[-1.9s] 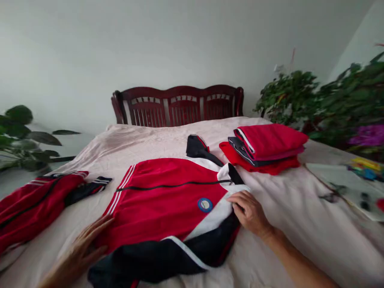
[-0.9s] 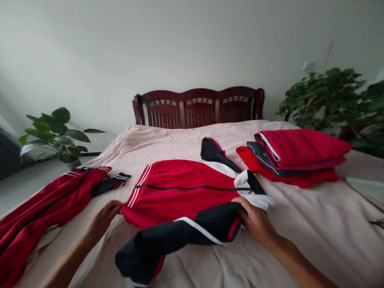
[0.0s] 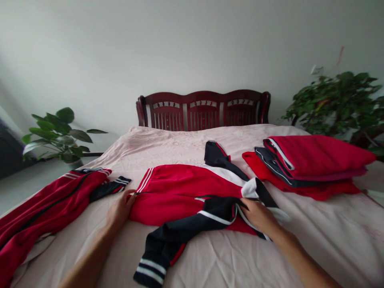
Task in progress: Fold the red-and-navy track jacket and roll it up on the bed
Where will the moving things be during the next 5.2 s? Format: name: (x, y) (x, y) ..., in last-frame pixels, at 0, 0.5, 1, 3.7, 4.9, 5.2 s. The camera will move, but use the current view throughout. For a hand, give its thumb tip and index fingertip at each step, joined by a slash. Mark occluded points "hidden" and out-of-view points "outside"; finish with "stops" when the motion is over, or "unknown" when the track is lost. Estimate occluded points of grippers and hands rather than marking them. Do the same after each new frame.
left hand: (135, 193)/(135, 189) (158, 209)/(163, 196) (172, 237)/(175, 217) unknown
right hand: (237, 202)/(237, 206) (243, 195)/(237, 197) (248, 222)/(245, 213) (270, 213)/(264, 208) (275, 221)/(265, 207) (277, 213)/(273, 211)

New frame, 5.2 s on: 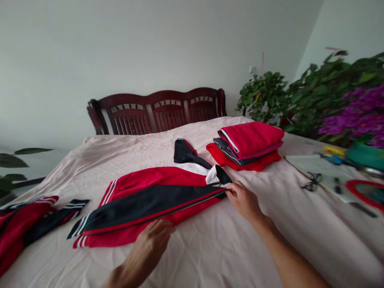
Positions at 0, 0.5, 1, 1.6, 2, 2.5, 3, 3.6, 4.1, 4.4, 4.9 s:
red-and-navy track jacket: (161, 203) (162, 205) (159, 202) (168, 200) (168, 201) (160, 202) (159, 204) (170, 201) stops
left hand: (164, 233)/(174, 228) (189, 224)/(195, 221) (187, 228)/(196, 224) (167, 189)/(166, 184) (162, 192)/(163, 185) (175, 224)/(183, 219) (210, 213)/(215, 204) (176, 204)/(176, 187) (89, 217)/(87, 218) (92, 217)/(90, 223) (91, 224)/(95, 227)
right hand: (229, 190)/(227, 190) (234, 191)/(231, 188) (228, 187)/(231, 188) (217, 199)/(218, 199) (218, 198)/(222, 199) (226, 191)/(222, 184) (228, 185)/(226, 187) (221, 186)/(214, 178) (198, 210)/(192, 195) (198, 208)/(192, 195) (199, 207)/(193, 195)

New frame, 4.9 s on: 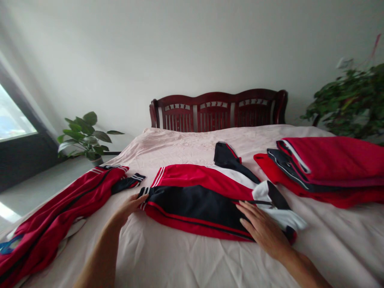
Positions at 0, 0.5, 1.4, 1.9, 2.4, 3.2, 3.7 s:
red-and-navy track jacket: (210, 202) (205, 202) (204, 203) (205, 204) (200, 203) (205, 206) (206, 205)
left hand: (151, 196)/(150, 199) (145, 203)/(143, 199) (169, 205)/(172, 192) (170, 209)/(174, 196) (170, 210)/(174, 196) unknown
right hand: (241, 219)/(236, 205) (244, 218)/(239, 205) (246, 217)/(243, 212) (251, 214)/(249, 206) (199, 222)/(197, 204) (239, 212)/(238, 196) (240, 211)/(240, 196)

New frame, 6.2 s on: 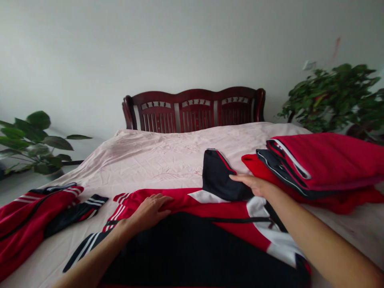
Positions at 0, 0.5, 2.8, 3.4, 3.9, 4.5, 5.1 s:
red-and-navy track jacket: (195, 232) (193, 231) (194, 235) (187, 233) (185, 233) (194, 231) (195, 236)
left hand: (171, 211)/(175, 200) (177, 201)/(179, 200) unknown
right hand: (229, 178)/(226, 182) (224, 178)/(209, 168) (215, 235)/(203, 232) (224, 206)/(225, 191) (251, 189)/(246, 181) (246, 185)/(240, 183) (210, 229)/(206, 209)

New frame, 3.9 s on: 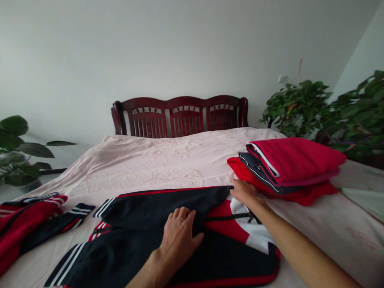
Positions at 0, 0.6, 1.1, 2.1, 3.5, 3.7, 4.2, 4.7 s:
red-and-navy track jacket: (174, 234) (182, 232) (182, 235) (181, 236) (186, 236) (185, 237) (180, 240) (178, 249)
left hand: (200, 232)/(197, 213) (211, 267)/(215, 233) (106, 240)/(113, 226) (88, 240)/(86, 235) (70, 246)/(72, 239) (71, 245)/(76, 238) (74, 243)/(80, 236) (42, 270)/(55, 257)
right hand: (234, 188)/(230, 181) (229, 185)/(224, 183) (196, 228)/(193, 209) (205, 229)/(201, 212) (204, 229)/(200, 212) (204, 228)/(200, 213) (208, 225)/(211, 228) (208, 242)/(202, 233)

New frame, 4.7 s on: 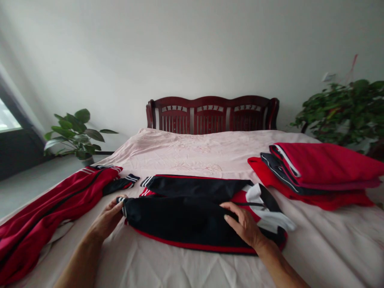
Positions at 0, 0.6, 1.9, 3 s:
left hand: (125, 202)/(126, 199) (140, 196)/(136, 193) (171, 213)/(176, 201) (162, 205)/(166, 194)
right hand: (226, 214)/(221, 209) (228, 206)/(226, 209) (226, 206)/(227, 195) (228, 207)/(227, 196)

